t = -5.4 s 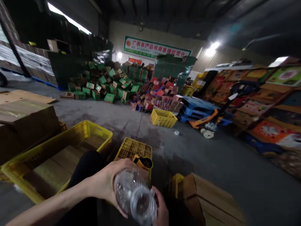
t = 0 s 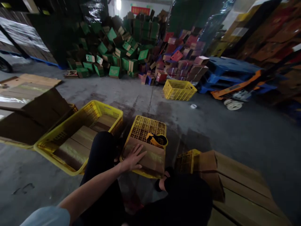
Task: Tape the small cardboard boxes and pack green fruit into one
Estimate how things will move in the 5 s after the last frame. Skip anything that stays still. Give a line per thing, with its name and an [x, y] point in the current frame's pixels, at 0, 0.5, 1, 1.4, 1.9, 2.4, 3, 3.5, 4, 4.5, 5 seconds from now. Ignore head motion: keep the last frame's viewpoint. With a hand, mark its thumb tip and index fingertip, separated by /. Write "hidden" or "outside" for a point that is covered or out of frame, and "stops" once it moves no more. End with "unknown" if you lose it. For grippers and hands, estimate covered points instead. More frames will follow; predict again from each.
left hand: [141, 168]/[146, 152] [140, 168]/[146, 153] [141, 168]/[146, 153] [142, 161]/[143, 151] [143, 158]/[145, 150] [136, 154]/[136, 146] unknown

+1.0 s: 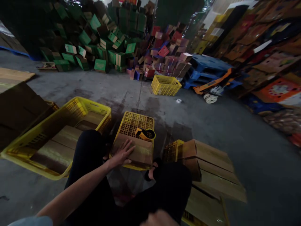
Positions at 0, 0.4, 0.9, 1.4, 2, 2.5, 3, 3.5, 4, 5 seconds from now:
left hand: [131, 161]/[135, 146] [131, 154]/[133, 145] [132, 152]/[134, 144] [126, 149]/[125, 140] unknown

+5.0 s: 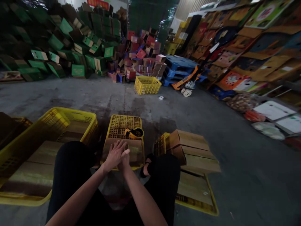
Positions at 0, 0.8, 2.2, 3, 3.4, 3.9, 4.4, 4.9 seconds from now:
small taped cardboard box: [123, 152] [123, 150] [125, 145] [123, 149] [120, 149] [111, 147] [123, 150] [122, 150]
left hand: [126, 151]/[126, 143] [111, 147]/[105, 139] [119, 148]/[120, 137] [133, 150]/[135, 138] [130, 154]/[132, 140] [96, 143]/[98, 132] [109, 146]/[104, 140] [120, 158]/[114, 147]
right hand: [116, 153]/[117, 144] [138, 151]/[143, 144] [130, 145]/[134, 135] [134, 155]/[134, 144] [139, 147]/[132, 140] unknown

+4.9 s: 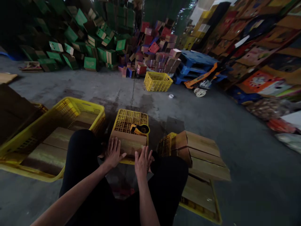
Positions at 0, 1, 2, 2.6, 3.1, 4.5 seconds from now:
left hand: [124, 152]/[120, 140] [125, 151]/[124, 142] [128, 148]/[131, 141] [115, 144]/[116, 137] [111, 143]/[115, 137] [132, 154]/[136, 146]
right hand: [137, 152]/[144, 146] [133, 148]/[139, 142] [138, 147]/[139, 141] [136, 147]/[139, 142] [122, 145]/[125, 138] [139, 150]/[143, 144]

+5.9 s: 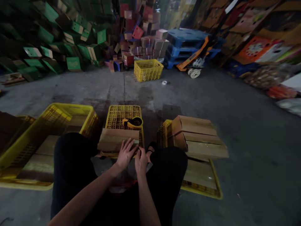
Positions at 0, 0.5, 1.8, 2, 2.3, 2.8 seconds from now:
left hand: [134, 152]/[138, 146] [120, 150]/[122, 140] [114, 144]/[111, 134] [111, 142]/[108, 133] [110, 141]/[106, 133] [119, 145]/[119, 137]
right hand: [140, 150]/[138, 147] [137, 149]/[137, 141] stops

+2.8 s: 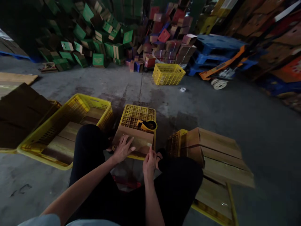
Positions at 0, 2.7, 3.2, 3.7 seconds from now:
small taped cardboard box: [134, 140] [143, 143] [147, 145] [134, 115]
right hand: [149, 154]/[151, 145] [142, 145]/[146, 135] [158, 147]/[163, 140] [149, 121]/[158, 114]

